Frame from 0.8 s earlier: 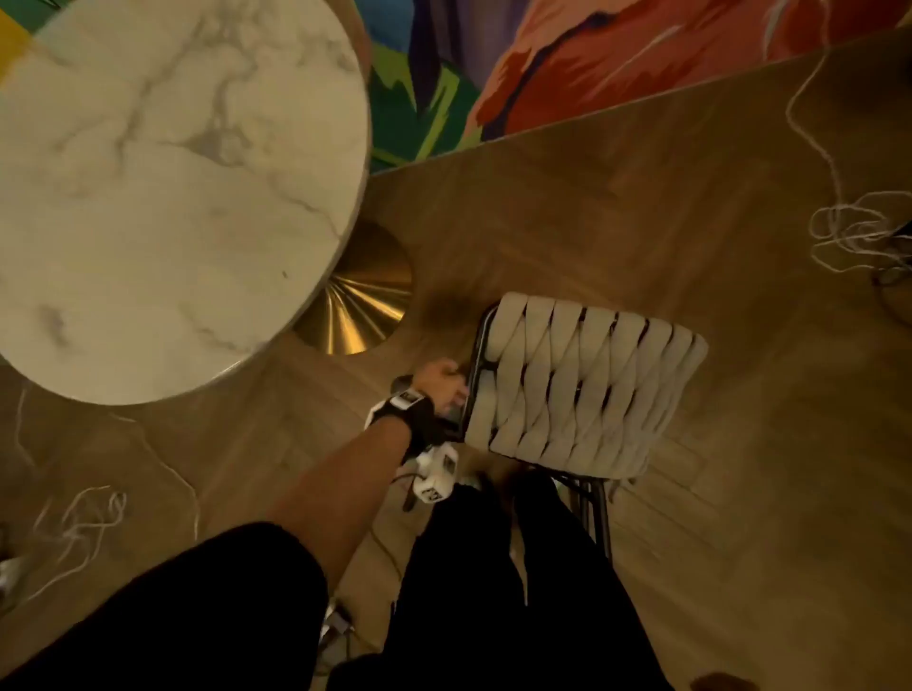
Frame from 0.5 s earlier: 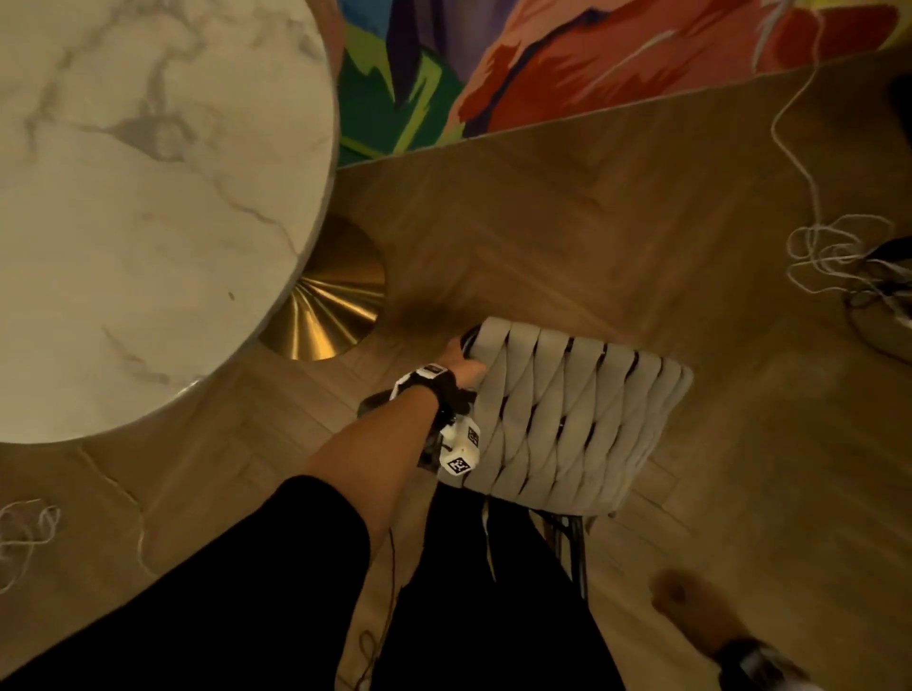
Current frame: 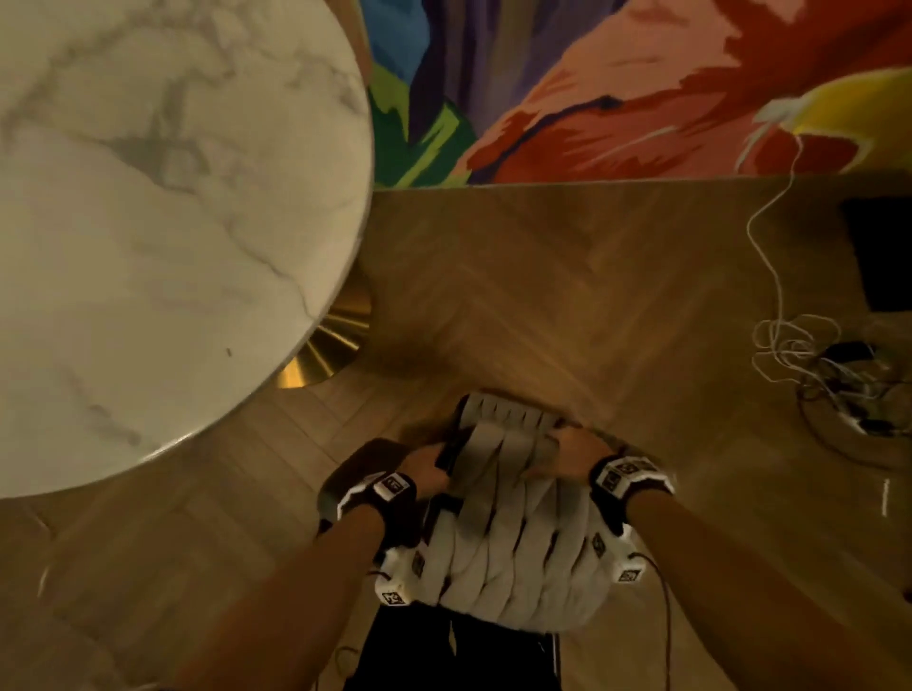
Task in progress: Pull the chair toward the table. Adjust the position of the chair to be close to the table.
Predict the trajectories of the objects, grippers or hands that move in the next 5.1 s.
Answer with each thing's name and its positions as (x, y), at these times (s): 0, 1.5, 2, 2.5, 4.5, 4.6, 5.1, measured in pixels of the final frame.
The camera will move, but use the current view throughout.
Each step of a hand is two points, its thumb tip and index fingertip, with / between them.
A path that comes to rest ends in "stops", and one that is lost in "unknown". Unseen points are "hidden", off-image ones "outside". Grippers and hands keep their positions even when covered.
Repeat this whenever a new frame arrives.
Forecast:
woven-back chair with dark seat: (499, 520) (528, 360) (539, 370) (548, 356) (514, 182) (509, 177) (500, 178)
left hand: (448, 481)/(451, 454) (401, 521)/(388, 544) (381, 544)/(388, 555) (420, 545)/(424, 538) (426, 359)/(428, 373) (420, 348)/(417, 365) (432, 332)/(407, 338)
right hand: (512, 471)/(537, 439) (476, 552)/(474, 514) (648, 554)/(648, 575) (643, 497)/(632, 500) (641, 187)/(648, 213) (636, 176)/(644, 199) (616, 95)/(630, 109)

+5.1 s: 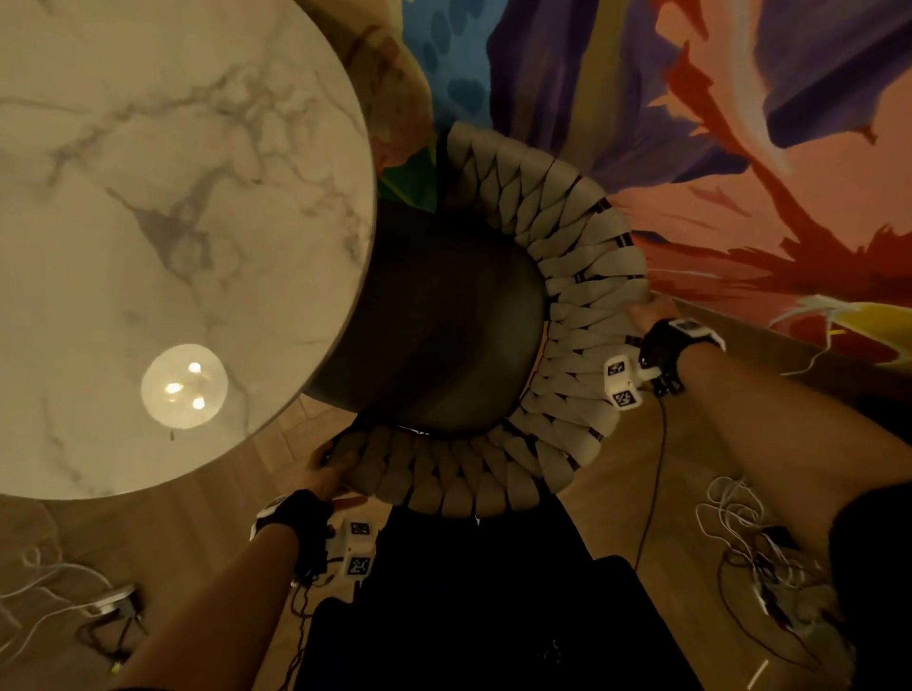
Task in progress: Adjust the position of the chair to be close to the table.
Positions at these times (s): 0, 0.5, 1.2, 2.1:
woven-back chair with dark seat: (484, 325) (483, 323) (482, 340) (480, 347)
left hand: (357, 458)/(342, 444) (350, 467)/(344, 456) (351, 488)/(317, 477) (346, 492)/(321, 474)
right hand: (614, 300)/(631, 307) (608, 226)/(619, 207) (604, 405)/(611, 400) (596, 391)/(613, 397)

